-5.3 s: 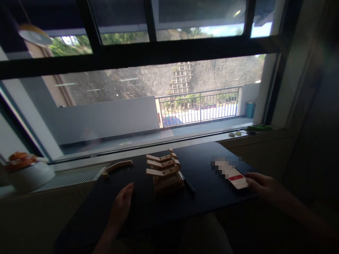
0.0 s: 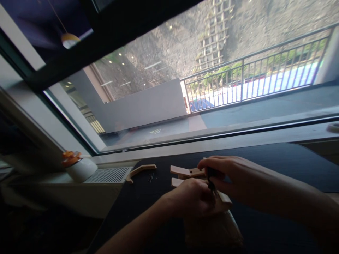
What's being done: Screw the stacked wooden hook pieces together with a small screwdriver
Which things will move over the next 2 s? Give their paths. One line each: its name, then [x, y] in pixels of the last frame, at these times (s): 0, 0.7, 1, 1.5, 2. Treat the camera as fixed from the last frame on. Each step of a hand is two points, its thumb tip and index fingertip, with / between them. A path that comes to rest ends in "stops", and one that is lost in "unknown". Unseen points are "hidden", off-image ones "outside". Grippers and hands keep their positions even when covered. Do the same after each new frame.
small black screwdriver: [211, 184] [206, 178] [206, 180] [206, 174] [205, 174]
left hand: [212, 206]/[213, 209] [217, 208]/[210, 214] [218, 208]/[213, 211] [218, 207]/[218, 205] [218, 207]/[217, 207]
right hand: [209, 178]/[200, 176] [204, 174]/[203, 178] [206, 177]/[201, 180] [207, 177]/[203, 180] [206, 178]/[207, 183]

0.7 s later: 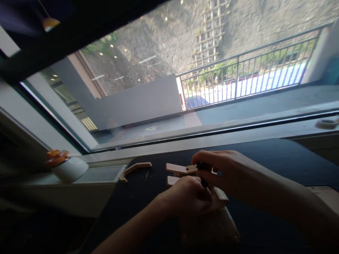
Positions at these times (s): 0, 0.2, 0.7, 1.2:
left hand: [214, 206]/[207, 212] [215, 205]/[210, 209] [214, 205]/[215, 202] [215, 205]/[214, 204]
right hand: [201, 172]/[200, 177] [204, 175]/[198, 178] [205, 176]/[201, 179] [203, 176]/[205, 182]

